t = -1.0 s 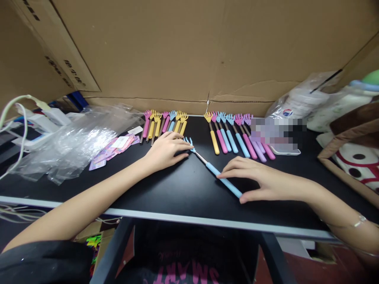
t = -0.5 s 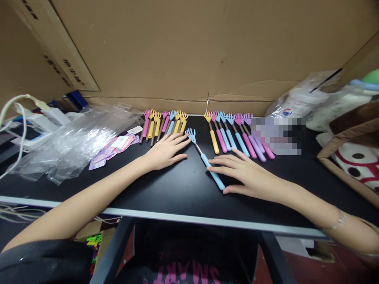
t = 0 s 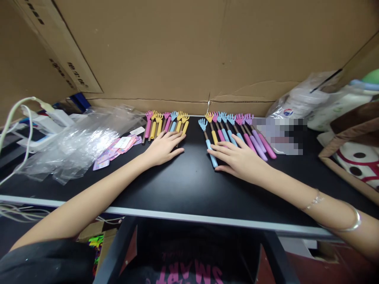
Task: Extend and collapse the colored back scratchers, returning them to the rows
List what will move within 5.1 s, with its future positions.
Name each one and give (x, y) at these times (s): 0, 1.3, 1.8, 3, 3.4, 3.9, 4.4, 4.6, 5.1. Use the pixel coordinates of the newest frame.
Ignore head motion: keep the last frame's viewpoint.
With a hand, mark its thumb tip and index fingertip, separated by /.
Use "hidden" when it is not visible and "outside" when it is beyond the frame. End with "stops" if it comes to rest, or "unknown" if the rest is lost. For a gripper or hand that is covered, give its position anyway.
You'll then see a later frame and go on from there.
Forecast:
blue back scratcher: (208, 144) (211, 133) stops
yellow claw back scratcher with metal shaft: (183, 125) (185, 135) (198, 154) (194, 160) (187, 143) (193, 130) (189, 131) stops
yellow handle grip: (185, 127) (189, 133) (202, 147) (225, 131) (231, 128) (235, 130) (239, 131) (237, 137) (236, 138)
left hand: (184, 148)/(185, 136) (188, 155)/(190, 143) (204, 184)/(206, 163) (195, 160)/(191, 158) (188, 145)/(191, 142) (197, 131)/(199, 130) (189, 132)/(190, 130) (189, 134)/(189, 131) (188, 134)/(186, 132)
right hand: (214, 165)/(208, 151) (209, 148)/(207, 143) (206, 151)/(204, 149) (226, 129)/(226, 128) (225, 128)/(224, 129) (227, 130)/(232, 135) (234, 134)/(241, 137) (231, 138)/(236, 141) (229, 140)/(235, 144)

